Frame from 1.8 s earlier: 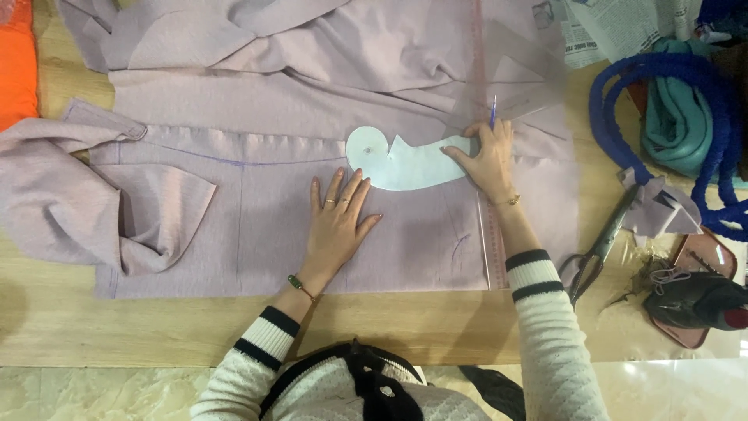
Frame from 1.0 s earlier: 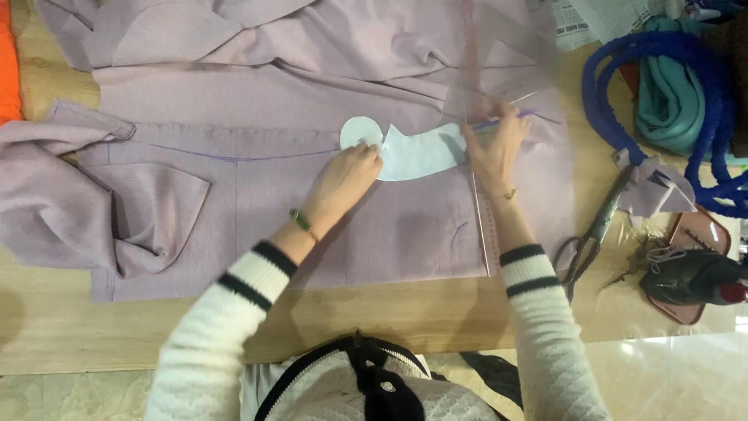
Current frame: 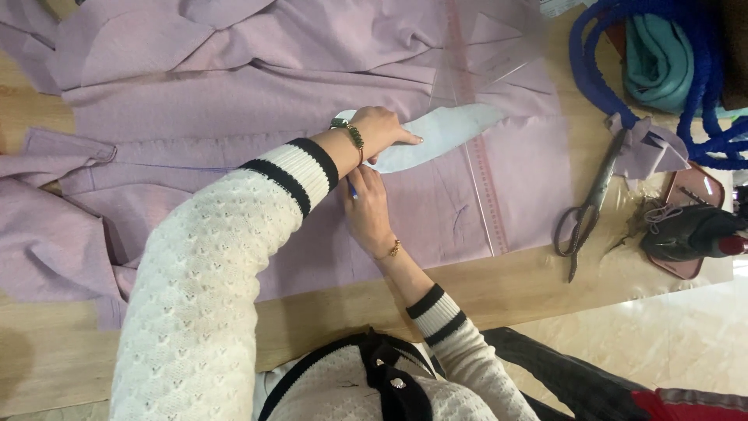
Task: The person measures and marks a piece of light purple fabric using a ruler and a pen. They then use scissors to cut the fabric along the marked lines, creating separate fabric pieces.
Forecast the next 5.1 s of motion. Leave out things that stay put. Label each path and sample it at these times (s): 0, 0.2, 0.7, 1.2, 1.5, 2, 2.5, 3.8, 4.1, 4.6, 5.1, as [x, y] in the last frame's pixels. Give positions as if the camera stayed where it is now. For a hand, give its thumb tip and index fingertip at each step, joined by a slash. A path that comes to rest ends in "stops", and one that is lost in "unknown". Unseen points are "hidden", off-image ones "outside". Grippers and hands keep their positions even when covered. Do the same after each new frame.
pale blue French curve template: [427, 136] [425, 135] [426, 137] [426, 136] [425, 136] [412, 142] [417, 121] [553, 82] stops
blue pen: [352, 187] [348, 190] [436, 178] [425, 186] [471, 162] [460, 128] [476, 107] [480, 182] [448, 206] [491, 146] [468, 143]
long clear ruler with red markings: [471, 123] [471, 123] [471, 123] [471, 123] [471, 123] [471, 123] [471, 123] [480, 176] [335, 232] [307, 238] [296, 244]
left hand: [367, 159]/[413, 144] [367, 159]/[413, 143] [365, 164]/[411, 147] [366, 157]/[411, 144] [401, 156]/[406, 138] [375, 186]/[392, 163] [372, 263]/[365, 230] [345, 239]/[336, 208] [275, 231]/[286, 219] [273, 248]/[259, 238] [276, 245]/[261, 240]
right hand: [342, 177]/[342, 166] [341, 179]/[339, 166] [417, 175]/[409, 172] [426, 177]/[421, 176] [455, 161]/[453, 160] [441, 150]/[445, 114] [446, 129]/[466, 98] [461, 183]/[473, 156] [416, 225]/[408, 199] [511, 133]/[483, 140] [469, 131]/[463, 142]

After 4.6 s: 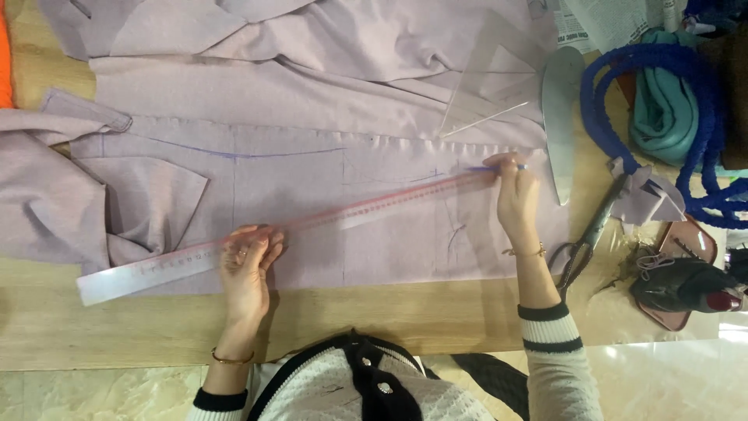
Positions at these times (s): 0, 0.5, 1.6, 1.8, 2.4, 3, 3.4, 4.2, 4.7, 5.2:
blue pen: [493, 168] [471, 163] [460, 166] [459, 170] [373, 139] [378, 140] [381, 146] stops
long clear ruler with red markings: [302, 232] [290, 237] [275, 234] [284, 225] [281, 233] stops
left hand: [266, 238]/[254, 227] [270, 235]/[256, 229] [266, 232]/[253, 224] [256, 232]/[245, 225] [333, 199]/[336, 181] [333, 168]/[338, 144] stops
right hand: [513, 158]/[485, 162] [473, 152]/[466, 161] [464, 156]/[462, 166] [465, 161]/[448, 167] [372, 128]/[371, 138] [372, 131]/[371, 142] [371, 136]/[373, 148] [374, 143]/[380, 154] stops

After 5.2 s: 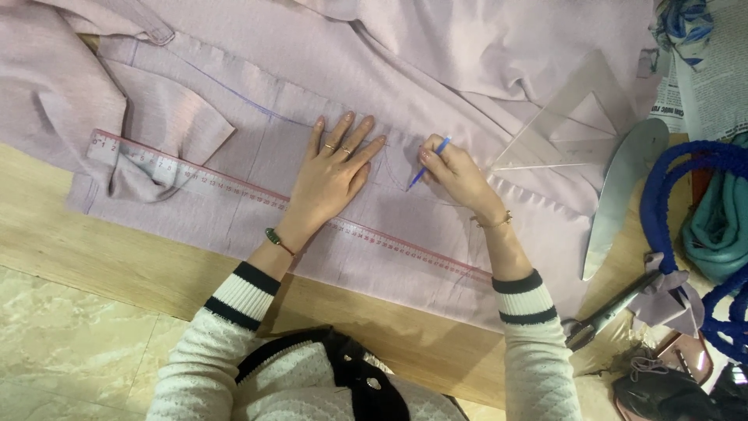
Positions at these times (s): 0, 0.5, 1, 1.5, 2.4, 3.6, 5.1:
blue pen: [429, 163] [446, 232] [464, 251] [498, 218] [470, 208] [442, 208] [426, 152]
long clear ruler with red markings: [290, 208] [285, 208] [322, 193] [290, 184] [285, 186] [291, 162] [301, 147]
left hand: [367, 164]/[386, 140] [338, 246]/[330, 206] [315, 223]/[290, 204] [257, 178]/[247, 175] [268, 180]/[257, 170] [273, 153]/[265, 142] [344, 210]/[341, 190]
right hand: [419, 152]/[421, 166] [435, 231]/[428, 226] [435, 246]/[448, 240] [500, 216]/[481, 202] [466, 198]/[461, 207] [446, 200]/[439, 206] [424, 140]/[421, 149]

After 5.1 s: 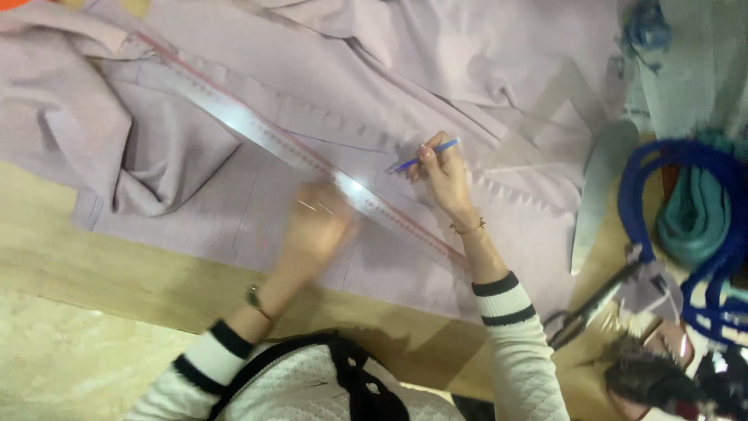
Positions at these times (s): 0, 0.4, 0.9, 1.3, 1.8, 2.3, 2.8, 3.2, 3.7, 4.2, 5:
blue pen: [423, 157] [414, 148] [413, 148] [418, 142] [422, 138] [415, 205] [440, 223] [444, 226] [418, 86] [420, 95] [423, 107]
long clear ruler with red markings: [304, 157] [306, 162] [306, 162] [306, 162] [306, 162] [298, 153] [309, 142] [343, 112] [325, 9] [339, 44] [339, 44]
small crumpled light purple fabric piece: [99, 123] [99, 123] [99, 123] [99, 123] [99, 123] [99, 123] [76, 106] [32, 63] outside outside outside
left hand: [348, 215]/[345, 196] [397, 253]/[393, 213] [395, 251]/[392, 212] [397, 248]/[393, 210] [395, 248]/[393, 210] [381, 244]/[382, 221] [147, 163]/[50, 124] outside outside [122, 202]/[110, 157] [324, 309]/[345, 292]
right hand: [422, 146]/[419, 154] [408, 137]/[405, 147] [406, 137]/[404, 146] [411, 134]/[407, 142] [417, 126]/[411, 134] [414, 203]/[411, 203] [403, 242]/[430, 230] [409, 220]/[417, 220] [383, 86]/[407, 74] [390, 122]/[421, 86] [560, 327]/[593, 335]

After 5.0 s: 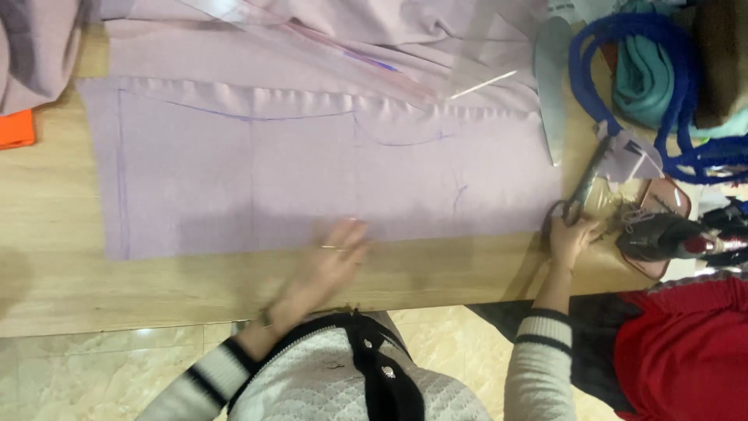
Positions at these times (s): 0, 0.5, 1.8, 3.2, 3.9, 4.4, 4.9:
large dark tailor's scissors: [581, 193] [536, 292] [468, 291] [440, 263] [428, 248] [418, 248] [425, 249]
left hand: [348, 257]/[361, 236] [437, 239]/[450, 228] [439, 237]/[456, 228] [435, 202]/[447, 193] [427, 196]/[435, 183] stops
right hand: [561, 218]/[591, 213] [540, 306]/[522, 308] [477, 292]/[459, 308] [452, 253]/[426, 271] [436, 236]/[408, 252] [429, 238]/[400, 248] [439, 238]/[407, 246]

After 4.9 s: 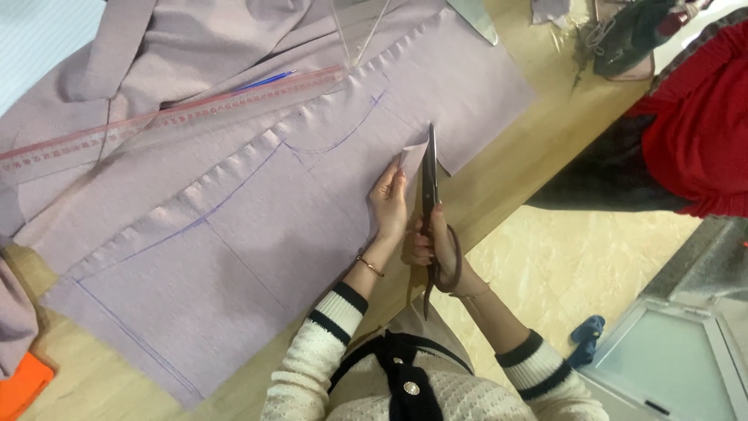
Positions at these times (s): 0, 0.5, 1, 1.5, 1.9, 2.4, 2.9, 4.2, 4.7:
large dark tailor's scissors: [432, 213] [489, 175] [489, 135] [479, 136] [478, 134] [463, 123] [458, 126] [419, 35] [415, 41]
left hand: [403, 170]/[399, 154] [421, 161]/[412, 134] [426, 161]/[401, 130] [427, 157]/[403, 128] [428, 158]/[403, 128] [428, 157]/[403, 127] [430, 154]/[404, 125] [412, 128]/[408, 97] [413, 128]/[409, 98]
right hand: [438, 203]/[415, 226] [497, 173]/[489, 197] [499, 132]/[494, 165] [489, 136]/[476, 155] [481, 134]/[479, 160] [467, 123]/[474, 153] [465, 127]/[462, 151] [444, 36]/[413, 51] [437, 41]/[420, 51]

